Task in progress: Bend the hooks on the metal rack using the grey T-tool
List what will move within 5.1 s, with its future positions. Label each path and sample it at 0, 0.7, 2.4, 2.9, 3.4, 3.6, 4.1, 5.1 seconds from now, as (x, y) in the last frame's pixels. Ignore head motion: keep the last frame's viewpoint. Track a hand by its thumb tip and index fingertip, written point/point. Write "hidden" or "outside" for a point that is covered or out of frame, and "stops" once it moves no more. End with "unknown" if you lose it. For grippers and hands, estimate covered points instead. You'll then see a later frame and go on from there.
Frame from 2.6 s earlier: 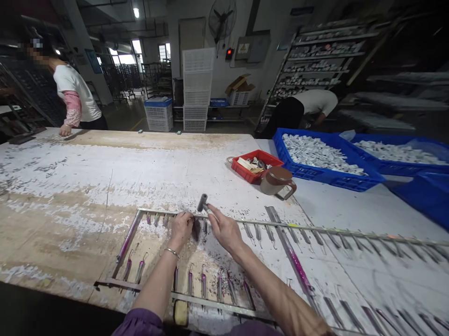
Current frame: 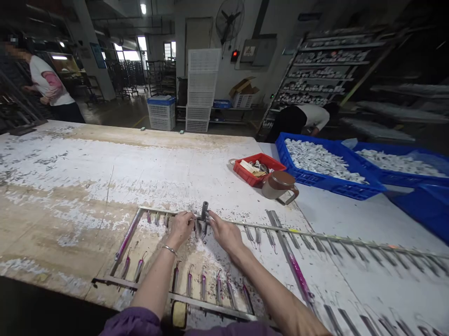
grey metal T-tool: (205, 212) (203, 213) (206, 206) (231, 220) (216, 204) (211, 206) (215, 201) (218, 196)
right hand: (212, 218)/(208, 209) (213, 217)/(209, 208) (214, 214)/(208, 208) (237, 229)/(233, 221) (221, 221)/(217, 209) (216, 219)/(212, 208) (219, 218)/(214, 207) (221, 217)/(217, 202)

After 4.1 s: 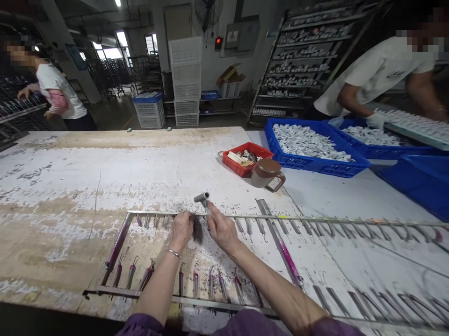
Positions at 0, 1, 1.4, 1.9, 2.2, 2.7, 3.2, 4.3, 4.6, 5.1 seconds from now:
grey metal T-tool: (203, 199) (205, 194) (204, 194) (198, 211) (204, 199) (204, 209) (210, 197) (208, 198) (206, 208) (207, 197)
right hand: (207, 216)/(203, 204) (209, 215)/(205, 200) (209, 214)/(204, 200) (206, 217)/(202, 207) (208, 216)/(205, 203) (212, 214)/(208, 206) (216, 212)/(213, 201) (216, 214)/(211, 202) (214, 217)/(209, 208) (214, 217)/(208, 205)

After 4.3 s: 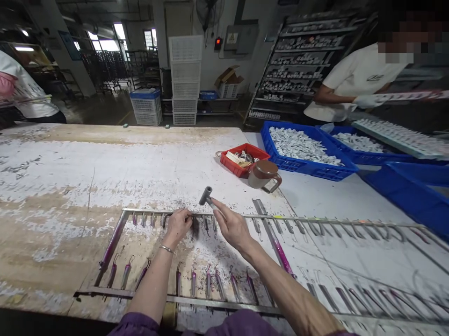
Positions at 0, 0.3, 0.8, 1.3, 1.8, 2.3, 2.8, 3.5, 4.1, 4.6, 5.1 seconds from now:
grey metal T-tool: (207, 197) (204, 207) (206, 196) (201, 209) (203, 208) (208, 197) (202, 209) (230, 221) (228, 222) (206, 205) (216, 195)
right hand: (215, 213)/(209, 202) (212, 216)/(207, 207) (213, 216)/(207, 204) (212, 218)/(206, 208) (210, 219)/(205, 209) (213, 216)/(208, 204) (211, 218)/(207, 208) (236, 232)/(233, 225) (234, 232)/(231, 226) (213, 218)/(210, 206) (219, 215)/(217, 200)

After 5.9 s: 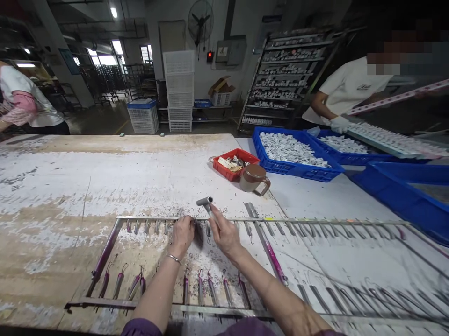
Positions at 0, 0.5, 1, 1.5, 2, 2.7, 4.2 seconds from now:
grey metal T-tool: (206, 203) (202, 214) (208, 204) (214, 198) (207, 209) (216, 202) (211, 203)

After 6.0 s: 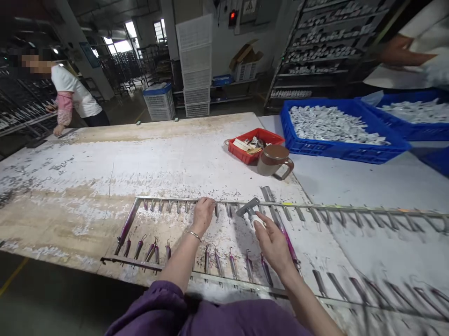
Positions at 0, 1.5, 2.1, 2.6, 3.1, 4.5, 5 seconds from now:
grey metal T-tool: (249, 209) (221, 189) (219, 196) (224, 190) (223, 187) (219, 191) (225, 194)
right hand: (257, 222)/(254, 213) (227, 203)/(225, 192) (229, 204)/(225, 194) (229, 203)/(225, 192) (229, 203)/(226, 191) (229, 198)/(226, 190) (234, 204)/(231, 194)

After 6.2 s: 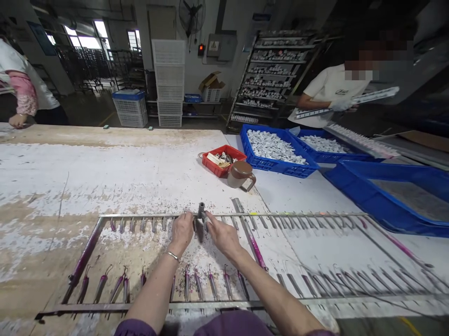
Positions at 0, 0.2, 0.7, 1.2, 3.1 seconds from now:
grey metal T-tool: (201, 212) (215, 199) (202, 210) (209, 205) hidden

